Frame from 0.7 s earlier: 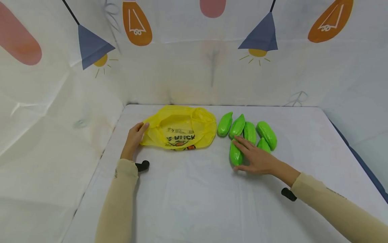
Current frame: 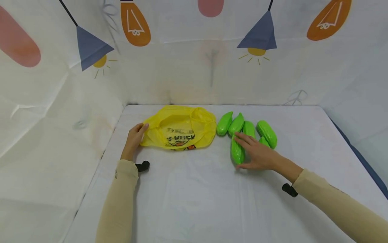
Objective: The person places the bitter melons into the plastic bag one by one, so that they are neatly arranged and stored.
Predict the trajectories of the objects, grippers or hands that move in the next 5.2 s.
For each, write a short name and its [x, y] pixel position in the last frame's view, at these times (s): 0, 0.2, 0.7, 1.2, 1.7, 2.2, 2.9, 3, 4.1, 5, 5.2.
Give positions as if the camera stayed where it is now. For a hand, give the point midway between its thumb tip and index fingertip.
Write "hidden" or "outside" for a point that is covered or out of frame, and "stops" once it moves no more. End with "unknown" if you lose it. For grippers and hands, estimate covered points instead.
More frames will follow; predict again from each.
green bitter melon: [237, 151] [238, 149] [236, 139] [222, 124] [191, 117] [174, 125] hidden hidden hidden [165, 134] [165, 135]
right hand: [237, 154] [238, 152] [238, 143] [223, 126] [189, 120] [172, 127] unknown

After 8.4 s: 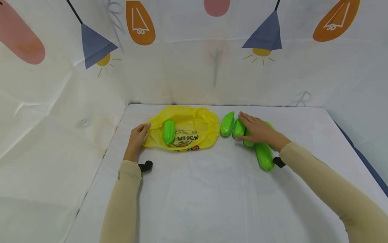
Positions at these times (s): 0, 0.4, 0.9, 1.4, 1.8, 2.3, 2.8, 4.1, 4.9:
green bitter melon: [239, 128] [238, 128] [239, 128] [239, 119] [230, 112] [210, 110] [185, 125] [180, 135] hidden
right hand: [240, 128] [237, 128] [238, 128] [238, 119] [228, 113] [207, 112] [181, 126] [176, 137] unknown

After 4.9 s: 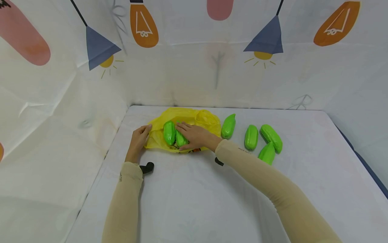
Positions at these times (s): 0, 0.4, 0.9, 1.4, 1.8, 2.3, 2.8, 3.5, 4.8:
green bitter melon: [229, 126] [229, 126] [229, 126] [229, 126] [229, 126] [229, 126] [228, 129] [228, 129] [225, 116]

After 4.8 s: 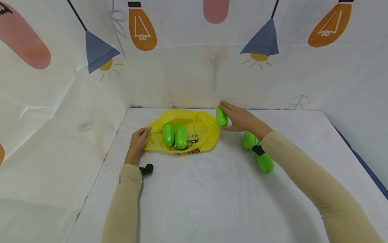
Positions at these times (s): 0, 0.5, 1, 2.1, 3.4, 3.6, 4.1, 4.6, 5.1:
green bitter melon: [222, 115] [201, 119] [191, 134] stops
right hand: [222, 117] [200, 122] [190, 136] [188, 138] unknown

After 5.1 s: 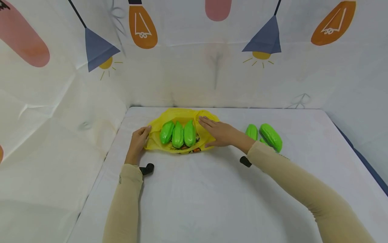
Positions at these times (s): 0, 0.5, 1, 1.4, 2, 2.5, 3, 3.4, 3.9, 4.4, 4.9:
right hand: [202, 135] [234, 132] [263, 139] [270, 141] [272, 139] [271, 139] [268, 138] [270, 133] stops

